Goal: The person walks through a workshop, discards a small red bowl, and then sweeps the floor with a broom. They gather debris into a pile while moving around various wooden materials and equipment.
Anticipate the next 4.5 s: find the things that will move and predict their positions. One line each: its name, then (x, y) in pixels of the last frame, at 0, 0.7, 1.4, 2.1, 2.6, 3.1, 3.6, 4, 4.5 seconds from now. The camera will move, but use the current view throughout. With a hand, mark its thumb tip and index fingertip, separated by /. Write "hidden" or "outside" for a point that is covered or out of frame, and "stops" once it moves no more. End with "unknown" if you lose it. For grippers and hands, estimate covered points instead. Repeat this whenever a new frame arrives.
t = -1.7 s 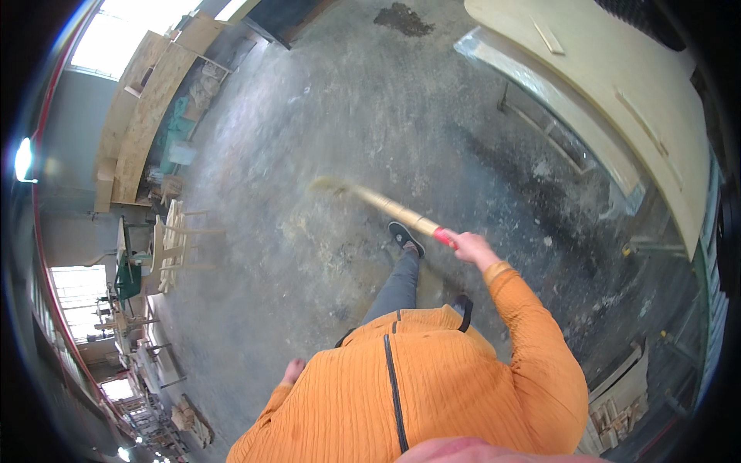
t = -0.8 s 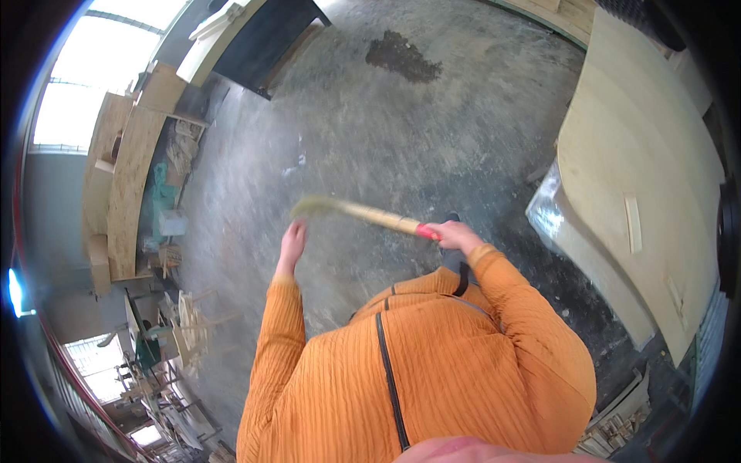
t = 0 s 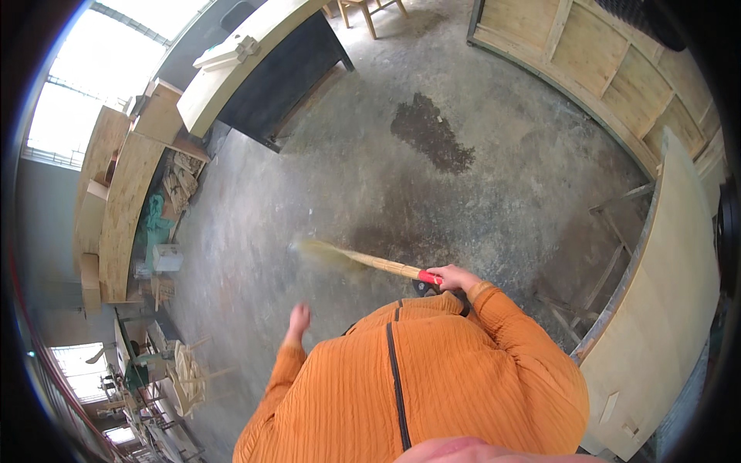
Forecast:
straw broom with red grip: (366, 259) (567, 150) (384, 103) (465, 88) (350, 132) (373, 56) (264, 161) (320, 81) (254, 279)
left hand: (310, 300)/(309, 300) (358, 196)/(359, 202) (402, 136)/(403, 140) (390, 198)/(393, 200) (345, 214)/(348, 216) (341, 193)/(345, 197) (324, 185)/(326, 186) (338, 223)/(341, 223) (336, 294)/(339, 294)
right hand: (441, 285)/(427, 271) (546, 142)/(545, 142) (417, 115)/(407, 113) (478, 109)/(478, 105) (436, 126)/(417, 123) (372, 76)/(375, 76) (311, 128)/(300, 132) (337, 90)/(336, 88) (271, 243)/(271, 251)

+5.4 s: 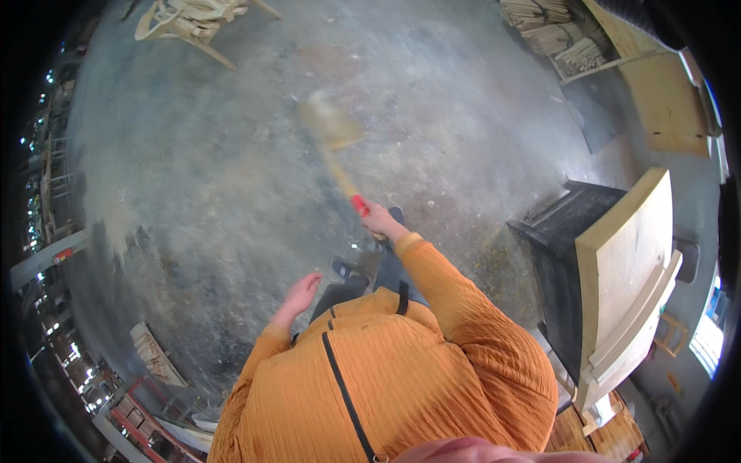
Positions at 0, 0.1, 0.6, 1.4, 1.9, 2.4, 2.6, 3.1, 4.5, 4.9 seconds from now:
straw broom with red grip: (338, 171) (287, 169) (530, 165) (321, 19) outside outside outside outside outside (270, 24)
left hand: (317, 282)/(320, 275) (316, 268)/(320, 262) (260, 214)/(264, 213) (204, 143)/(210, 144) (211, 64)/(217, 66) (213, 36)/(219, 37) (211, 38)/(217, 39) (214, 20)/(218, 24) (304, 14)/(304, 18) (376, 31)/(379, 35)
right hand: (362, 217)/(360, 198) (344, 210)/(336, 188) (497, 190)/(500, 188) (362, 68)/(360, 50) outside outside outside outside outside outside

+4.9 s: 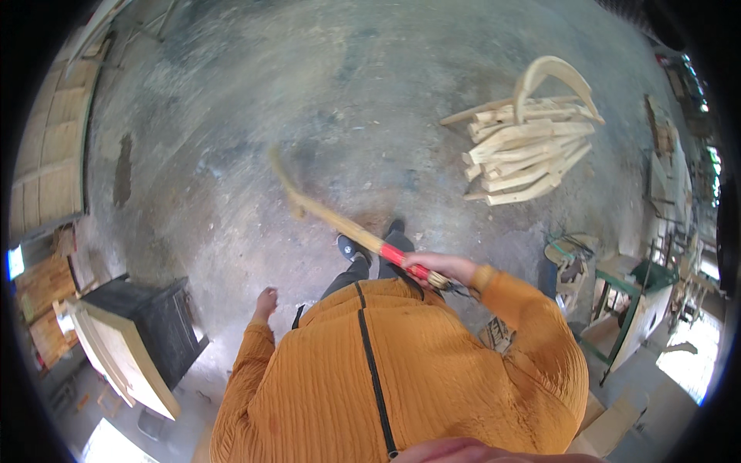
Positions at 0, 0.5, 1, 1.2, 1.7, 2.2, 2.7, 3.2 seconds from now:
straw broom with red grip: (324, 214) (368, 121) (399, 51) (289, 80) (383, 30) outside (276, 9) outside
left hand: (277, 287)/(280, 285) (296, 241)/(297, 237) (316, 199)/(315, 199) (295, 177)/(295, 178) (261, 162)/(260, 166) (306, 61)/(307, 63) (247, 68)/(248, 73) (279, 6)/(280, 12)
right hand: (405, 266)/(406, 270) (396, 150)/(394, 147) (403, 92)/(402, 97) (339, 101)/(335, 107) (399, 53)/(400, 55) (384, 10)/(385, 11) (304, 13)/(301, 16) outside

